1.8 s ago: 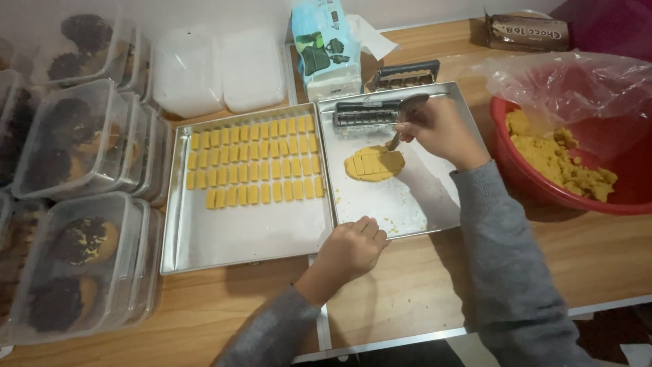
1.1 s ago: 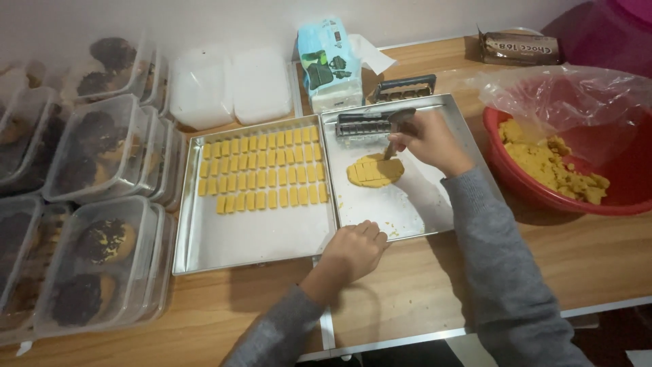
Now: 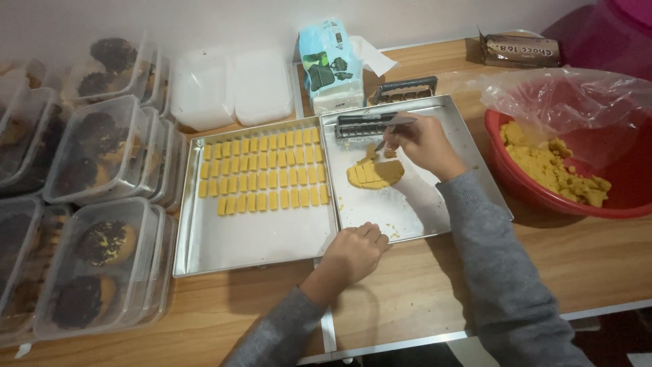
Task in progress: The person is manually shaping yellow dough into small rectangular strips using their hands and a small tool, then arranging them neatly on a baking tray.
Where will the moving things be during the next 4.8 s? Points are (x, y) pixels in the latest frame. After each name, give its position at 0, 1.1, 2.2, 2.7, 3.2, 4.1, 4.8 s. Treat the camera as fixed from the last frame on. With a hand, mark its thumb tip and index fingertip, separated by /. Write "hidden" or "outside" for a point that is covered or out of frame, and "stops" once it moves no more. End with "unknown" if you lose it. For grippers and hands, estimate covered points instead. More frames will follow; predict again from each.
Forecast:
metal spoon: (392, 129) (384, 133) (370, 133) (362, 142) (359, 148) (354, 159) (359, 166)
bent yellow dough scrap: (369, 154) (366, 154) (353, 154) stops
right hand: (389, 136)/(384, 133) (382, 141)/(380, 141) (367, 140)/(365, 138) (359, 150)/(356, 146) (356, 156)/(354, 153) (354, 167)/(350, 164) (361, 171)/(347, 166)

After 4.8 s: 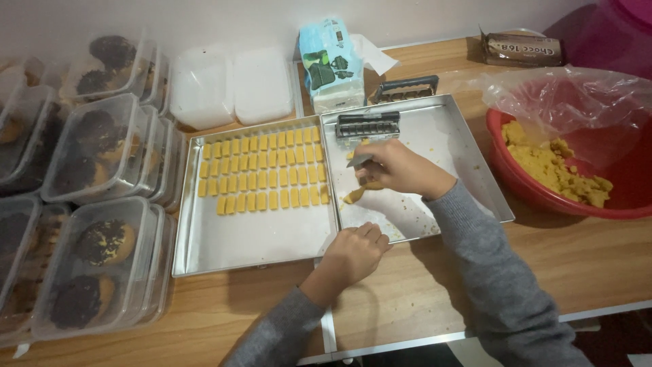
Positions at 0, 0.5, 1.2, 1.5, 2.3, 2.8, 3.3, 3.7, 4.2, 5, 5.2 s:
metal spoon: (360, 166) (360, 167) (361, 166) (363, 163) (366, 167) (371, 168) (373, 164) (375, 168) (380, 166) (386, 162) (394, 139)
long yellow dough scrap: hidden hidden hidden hidden (376, 188) (379, 192) (398, 197) (397, 198) (399, 197) (405, 202) (405, 202)
right hand: (362, 171)/(347, 167) (359, 176)/(348, 170) (355, 176)/(348, 166) (358, 175)/(352, 166) (367, 177)/(350, 165) (376, 174)/(352, 163) (378, 169)/(363, 165) (375, 173)/(360, 168) (381, 169)/(364, 161) (386, 171)/(371, 167) (394, 156)/(389, 150)

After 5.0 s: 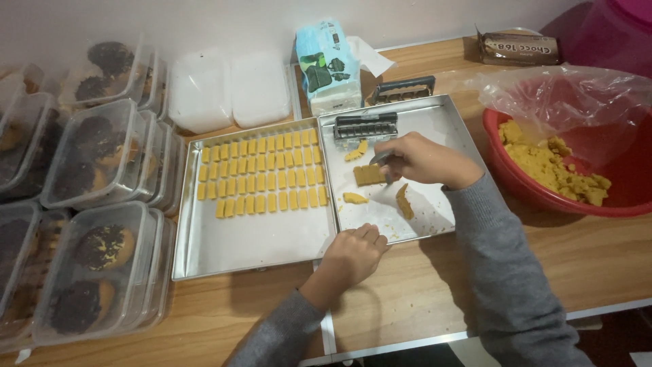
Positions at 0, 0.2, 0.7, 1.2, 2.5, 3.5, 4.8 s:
metal spoon: (383, 163) (391, 140) (396, 135) (405, 133) (401, 142) (406, 138) (413, 136)
right hand: (384, 171)/(369, 167) (392, 157)/(387, 150) (394, 146)/(394, 129) (401, 140)/(400, 133) (398, 145)/(400, 140) (403, 145)/(403, 139) (410, 141)/(414, 137)

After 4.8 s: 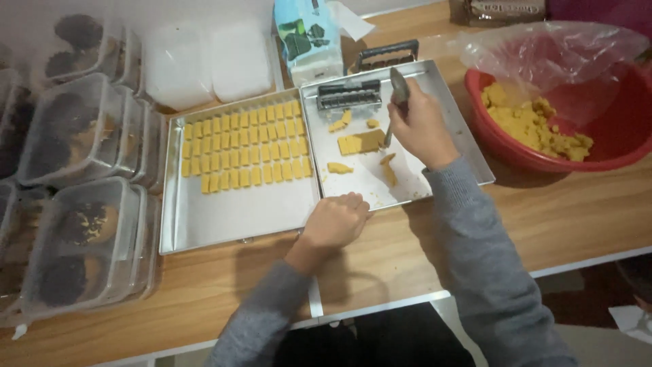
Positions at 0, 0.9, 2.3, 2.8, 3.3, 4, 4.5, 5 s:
metal spoon: (396, 100) (396, 110) (393, 105) (393, 105) (403, 113) (402, 118) (409, 114) (411, 115)
small yellow dough chunk: hidden (380, 142) (381, 128) (384, 127) stops
right hand: (393, 106)/(397, 101) (395, 110)/(397, 109) (387, 104)/(390, 104) (386, 105)/(388, 106) (402, 114)/(401, 110) (401, 118)/(399, 113) (410, 114)/(409, 109) (415, 115)/(411, 109)

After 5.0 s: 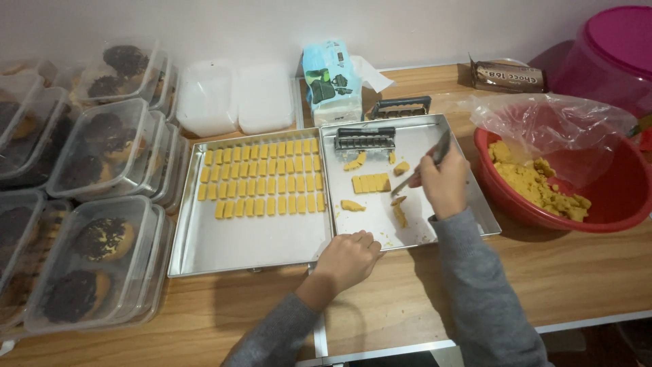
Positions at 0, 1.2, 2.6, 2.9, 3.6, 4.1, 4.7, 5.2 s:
metal spoon: (427, 161) (421, 164) (435, 209) (427, 206) stops
left hand: (379, 248)/(371, 251) (389, 252)/(369, 251) (450, 282)/(453, 264) (496, 323)/(486, 318) (330, 196)/(327, 190) (325, 183)/(325, 182) (318, 190)/(324, 187) (319, 190)/(325, 187)
right hand: (430, 161)/(426, 156) (434, 164)/(415, 153) (439, 149)/(432, 149) (435, 113)/(436, 104) (356, 213)/(349, 201) (362, 161)/(359, 154) (353, 167)/(356, 163) (406, 150)/(403, 138)

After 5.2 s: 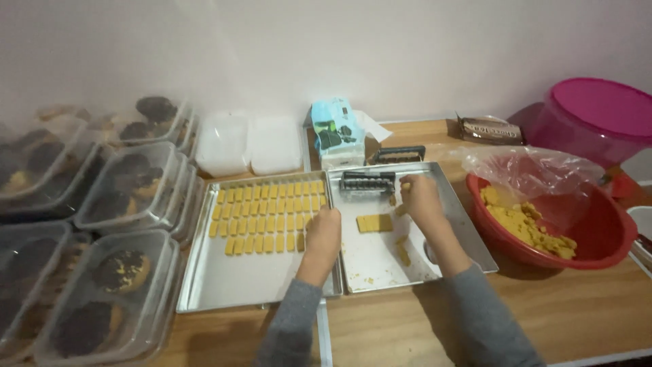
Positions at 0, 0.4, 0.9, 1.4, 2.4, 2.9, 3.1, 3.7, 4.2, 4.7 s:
metal spoon: (430, 251) (430, 251) (430, 251) (430, 251) (430, 251) (430, 251) (430, 251) (430, 251) (430, 251) (423, 238)
long yellow dough scrap: (402, 252) (402, 252) (402, 252) (402, 252) (395, 248) (395, 243) (396, 240) (412, 200) stops
right hand: (406, 193)/(404, 183) (394, 197)/(397, 192) (407, 205)/(400, 202) (397, 209)/(395, 205) (398, 276)/(392, 235) (393, 248)/(392, 239) (397, 244)/(393, 238) (410, 206)/(410, 191) (415, 207)/(409, 189) (441, 232)/(428, 229)

